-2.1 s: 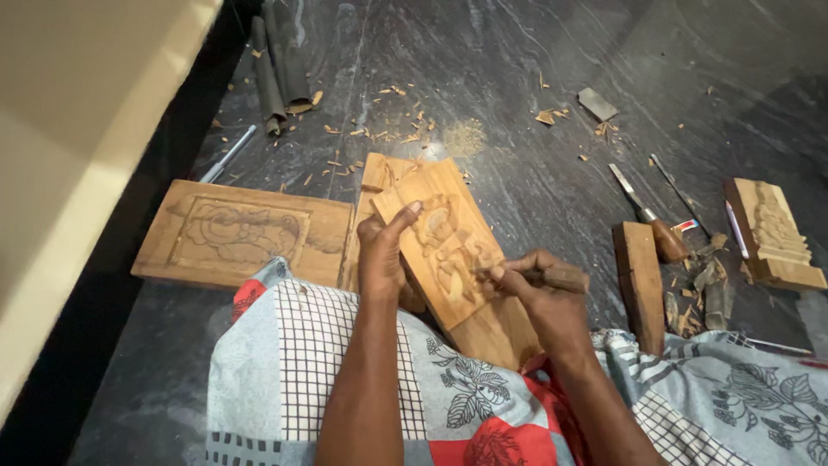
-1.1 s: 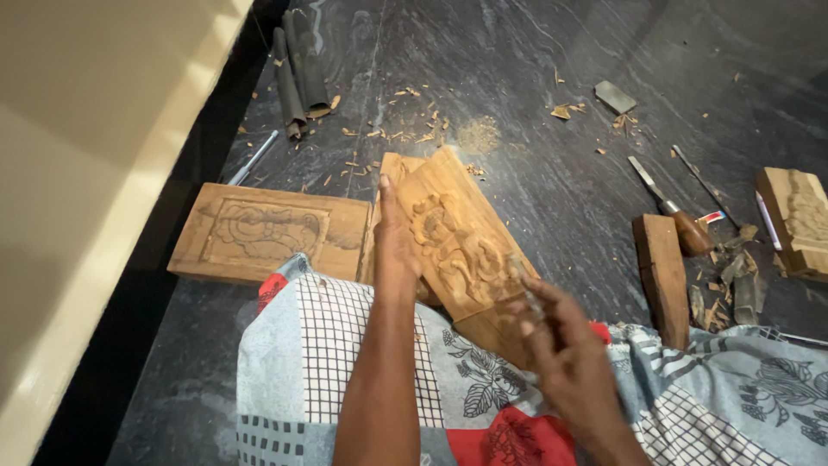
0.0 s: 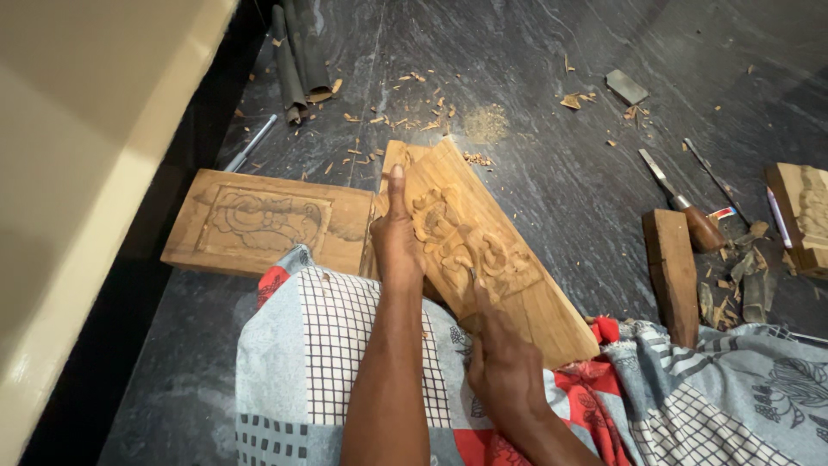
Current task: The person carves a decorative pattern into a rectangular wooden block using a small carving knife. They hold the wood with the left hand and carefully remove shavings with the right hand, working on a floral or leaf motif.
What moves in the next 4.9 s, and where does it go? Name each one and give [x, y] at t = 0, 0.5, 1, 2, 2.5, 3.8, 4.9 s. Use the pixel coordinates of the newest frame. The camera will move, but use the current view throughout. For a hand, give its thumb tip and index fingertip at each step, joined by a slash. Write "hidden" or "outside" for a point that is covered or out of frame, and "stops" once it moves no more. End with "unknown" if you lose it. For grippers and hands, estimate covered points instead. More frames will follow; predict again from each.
left hand: [396, 172]/[420, 188] [396, 174]/[418, 189] [398, 175]/[417, 209] [401, 173]/[419, 208] [396, 173]/[417, 201] [396, 171]/[407, 218] [398, 171]/[407, 219]
right hand: [481, 336]/[480, 285] [482, 333]/[482, 284] [481, 325]/[479, 275] [487, 321]/[478, 274] stops

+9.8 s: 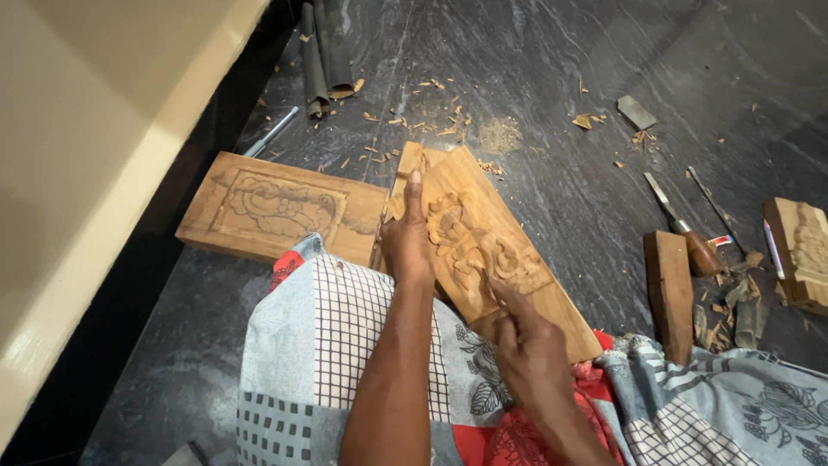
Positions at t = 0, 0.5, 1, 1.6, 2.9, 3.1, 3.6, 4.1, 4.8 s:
small carving knife: [495, 293] [499, 297] [508, 293] [501, 297] [516, 297] [510, 298] [506, 294] [508, 296] [517, 300]
left hand: [418, 174]/[426, 223] [418, 174]/[432, 221] [421, 176]/[431, 229] [422, 176]/[432, 233] [427, 175]/[435, 225] [428, 175]/[429, 229] [428, 175]/[436, 228] [432, 173]/[435, 228] [432, 171]/[430, 196]
right hand: [509, 318]/[499, 283] [499, 314]/[491, 285] [520, 326]/[515, 295] [509, 313]/[496, 277] [522, 319]/[515, 286] [515, 318]/[506, 284] [512, 316]/[505, 279] [506, 307]/[500, 280] [521, 319]/[515, 288]

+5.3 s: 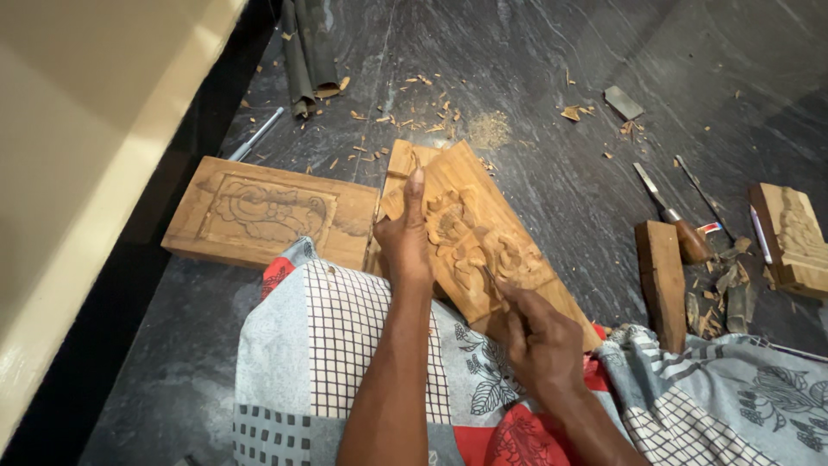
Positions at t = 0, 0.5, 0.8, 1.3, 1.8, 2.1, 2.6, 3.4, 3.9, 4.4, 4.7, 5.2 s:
small carving knife: [506, 293] [504, 284] [507, 286] [504, 275] [510, 261] [504, 277] [499, 260] [506, 239] [501, 268] [492, 256] [518, 254] [499, 268]
left hand: [421, 172]/[421, 224] [419, 172]/[430, 203] [422, 172]/[425, 223] [425, 172]/[430, 216] [425, 178]/[427, 224] [426, 175]/[431, 221] [433, 172]/[416, 203] [433, 174]/[415, 186] [438, 174]/[425, 213] [439, 175]/[414, 201] [437, 174]/[431, 226] [436, 174]/[423, 224]
right hand: [511, 310]/[503, 280] [526, 306]/[502, 279] [517, 305]/[502, 280] [524, 293]/[505, 276] [521, 275]/[507, 259] [515, 290]/[509, 276] [515, 263]/[509, 258] [520, 243]/[511, 240] [519, 277]/[510, 263] [509, 266]/[498, 252] [532, 265]/[524, 256] [512, 280]/[503, 263]

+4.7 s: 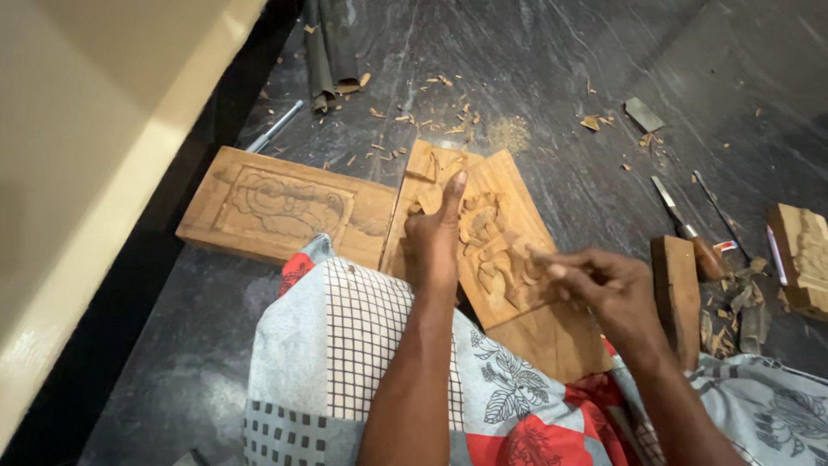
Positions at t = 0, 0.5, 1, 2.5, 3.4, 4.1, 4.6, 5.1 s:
small carving knife: [541, 261] [521, 274] [516, 268] [538, 273] [533, 267] [533, 277] [523, 264] [518, 276]
left hand: [465, 175]/[451, 227] [463, 175]/[443, 225] [468, 174]/[445, 227] [483, 169]/[457, 198] [489, 173]/[478, 181] [488, 176]/[479, 198] [483, 178]/[466, 218] [472, 183]/[461, 191]
right hand: [555, 274]/[547, 263] [534, 287]/[526, 270] [537, 278]/[521, 263] [563, 303]/[544, 275] [556, 308]/[533, 268] [538, 305]/[539, 284] [548, 300]/[523, 266] [521, 312]/[516, 285]

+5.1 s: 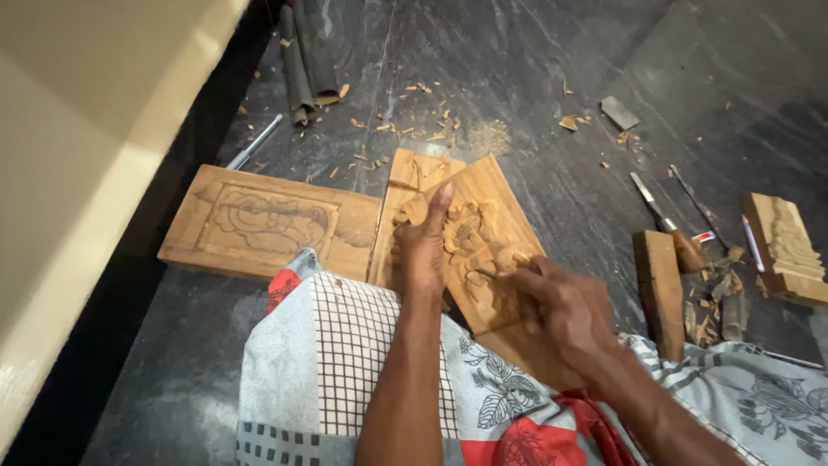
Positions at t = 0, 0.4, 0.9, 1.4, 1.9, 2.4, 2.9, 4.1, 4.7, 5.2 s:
wooden block with floral relief: [484, 243] [488, 242] [486, 242] [480, 244] [486, 244] [490, 242] [493, 241] [496, 239] [506, 238] [525, 237]
small carving knife: [501, 278] [513, 276] [503, 269] [496, 272] [521, 273] [516, 273] [519, 273] [520, 270] [526, 265] [558, 287]
left hand: [450, 188]/[440, 196] [456, 188]/[446, 189] [455, 186]/[447, 188] [449, 182]/[431, 199] [452, 186]/[438, 188] [464, 185]/[456, 218] [462, 181]/[459, 204] [476, 178]/[446, 225] [487, 176]/[469, 207] [520, 176]/[501, 187]
right hand: [505, 314]/[499, 288] [536, 292]/[522, 284] [525, 280]/[509, 271] [527, 291]/[513, 279] [548, 304]/[534, 287] [537, 292]/[528, 282] [538, 285]/[524, 277] [546, 284]/[533, 278] [549, 274]/[529, 276] [579, 286]/[555, 277]

